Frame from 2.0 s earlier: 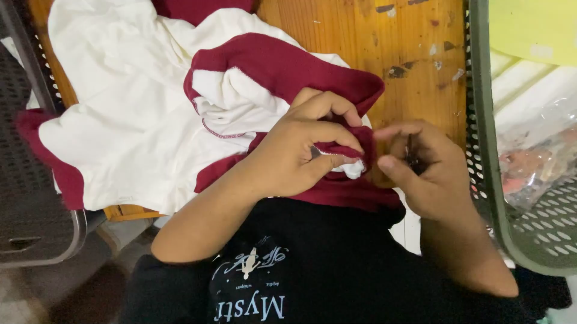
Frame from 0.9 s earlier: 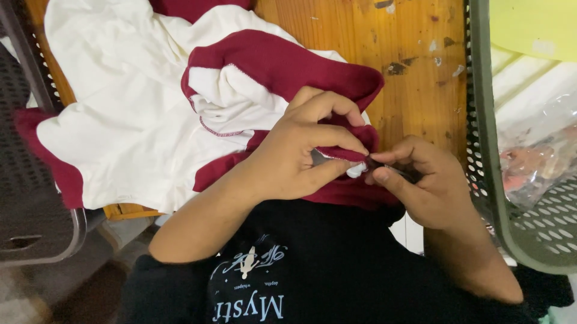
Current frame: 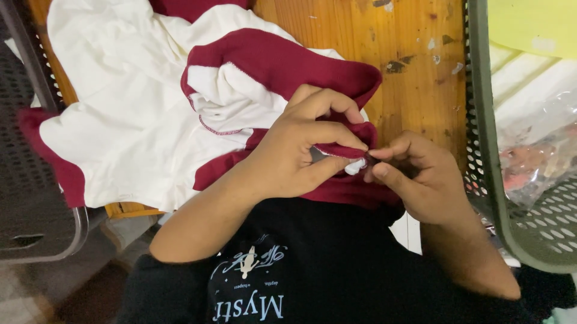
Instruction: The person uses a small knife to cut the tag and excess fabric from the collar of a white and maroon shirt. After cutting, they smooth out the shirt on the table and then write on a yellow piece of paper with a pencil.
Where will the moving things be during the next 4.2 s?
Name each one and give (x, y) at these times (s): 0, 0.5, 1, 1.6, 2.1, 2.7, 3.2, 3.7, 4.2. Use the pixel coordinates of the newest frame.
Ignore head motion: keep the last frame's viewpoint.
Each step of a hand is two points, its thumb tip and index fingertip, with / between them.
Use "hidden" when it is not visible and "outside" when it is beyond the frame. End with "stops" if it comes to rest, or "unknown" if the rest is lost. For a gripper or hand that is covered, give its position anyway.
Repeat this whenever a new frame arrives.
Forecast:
black thread snips: (395, 165) (392, 162) (384, 161) (377, 157) (373, 157) (373, 159) (409, 157) (398, 150) (385, 139)
left hand: (357, 156)/(363, 150) (361, 155)/(365, 151) (360, 150)/(351, 156) (362, 155)/(341, 163) (360, 158)/(341, 163) (360, 160)/(347, 165) (360, 138)/(361, 136) (336, 122)/(351, 119) (326, 148)/(344, 135)
right hand: (375, 170)/(374, 159) (374, 166)/(373, 159) (371, 168)/(383, 153) (378, 158)/(387, 158) (370, 162)/(383, 160) (366, 168)/(382, 161) (361, 166)/(381, 138) (366, 148)/(374, 125) (369, 157)/(370, 120)

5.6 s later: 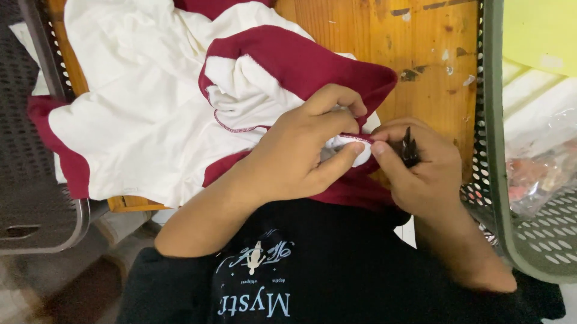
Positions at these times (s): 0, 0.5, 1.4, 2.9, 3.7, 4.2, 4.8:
black thread snips: (408, 149) (400, 146) (405, 134) (394, 165) stops
left hand: (362, 145)/(354, 142) (369, 166)/(363, 154) (367, 154)/(361, 155) (374, 162)/(363, 161) stops
right hand: (375, 142)/(374, 143) (379, 151)/(371, 154) (407, 136)/(396, 107) (375, 168)/(389, 153) stops

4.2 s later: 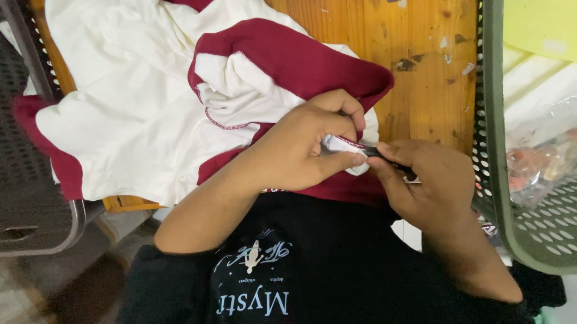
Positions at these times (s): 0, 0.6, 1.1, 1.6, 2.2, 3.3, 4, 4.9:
black thread snips: (389, 160) (385, 158) (382, 158) (382, 158) (374, 154) (411, 158) (409, 159) (422, 155)
left hand: (366, 160)/(353, 160) (367, 158)/(355, 161) (365, 162)/(351, 163) (364, 163)/(349, 162) (363, 166)/(355, 165) (365, 168)/(359, 164) (359, 150)/(369, 147) (347, 157)/(360, 122)
right hand: (368, 163)/(384, 149) (367, 159)/(382, 149) (363, 164)/(378, 150) (363, 162)/(374, 148) (361, 162)/(375, 152) (370, 162)/(371, 161) (368, 173)/(375, 151) (383, 151)/(392, 138)

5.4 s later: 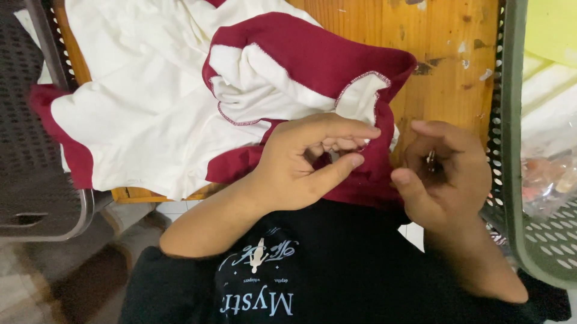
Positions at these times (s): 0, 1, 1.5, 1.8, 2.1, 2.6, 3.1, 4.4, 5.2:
black thread snips: (431, 162) (393, 157) (389, 164) (390, 161) (390, 161) (402, 164) (430, 141) (435, 128) (417, 149)
left hand: (363, 157)/(375, 135) (335, 143)/(370, 135) (348, 160)/(379, 138) (351, 164)/(382, 141) (349, 164)/(383, 140) (348, 166)/(380, 143) (371, 161)/(386, 144) (368, 142)/(371, 130) (359, 123)/(362, 114)
right hand: (395, 171)/(415, 126) (369, 165)/(388, 141) (366, 171)/(383, 151) (368, 169)/(387, 151) (367, 167)/(388, 153) (379, 167)/(395, 153) (392, 145)/(395, 148) (402, 134)/(405, 123) (382, 160)/(389, 127)

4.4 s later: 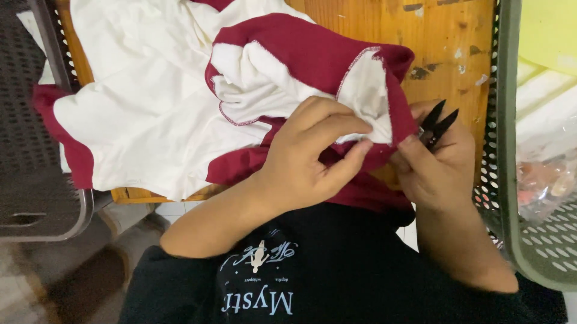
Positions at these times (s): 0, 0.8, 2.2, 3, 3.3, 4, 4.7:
black thread snips: (433, 129) (416, 150) (466, 133) (500, 120) (539, 190) (469, 153) (486, 145)
left hand: (368, 142)/(371, 130) (360, 122)/(363, 114) (353, 159)/(363, 137) (328, 122)/(347, 117) (315, 129)/(321, 125) (378, 154)/(384, 121) (383, 152)/(390, 132)
right hand: (401, 135)/(404, 124) (381, 159)/(388, 127) (424, 130)/(454, 127) (469, 112)/(483, 103) (508, 160)/(532, 150) (423, 165)/(416, 138) (432, 161)/(441, 129)

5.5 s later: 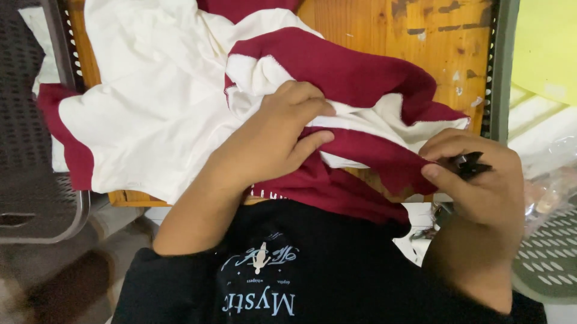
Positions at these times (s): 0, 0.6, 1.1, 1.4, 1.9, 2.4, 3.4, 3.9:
white and maroon shirt: (243, 106) (238, 103) (231, 90) (226, 92) (214, 94) (202, 88) (216, 106) (208, 84)
black thread snips: (467, 166) (412, 146) (438, 111) (446, 127) (431, 120) (413, 135) (369, 145) (420, 136)
left hand: (331, 135)/(335, 113) (335, 144)/(334, 144) (310, 129)/(318, 113) (314, 133)/(330, 117) (292, 130)/(297, 131) (266, 137)/(275, 137) (274, 162)/(297, 140) (270, 128)/(286, 111)
right hand: (422, 170)/(419, 162) (359, 159)/(375, 107) (397, 117)/(403, 113) (395, 117)/(400, 84) (387, 121)/(387, 121) (374, 134)/(368, 142) (324, 153)/(316, 139) (379, 134)/(376, 127)

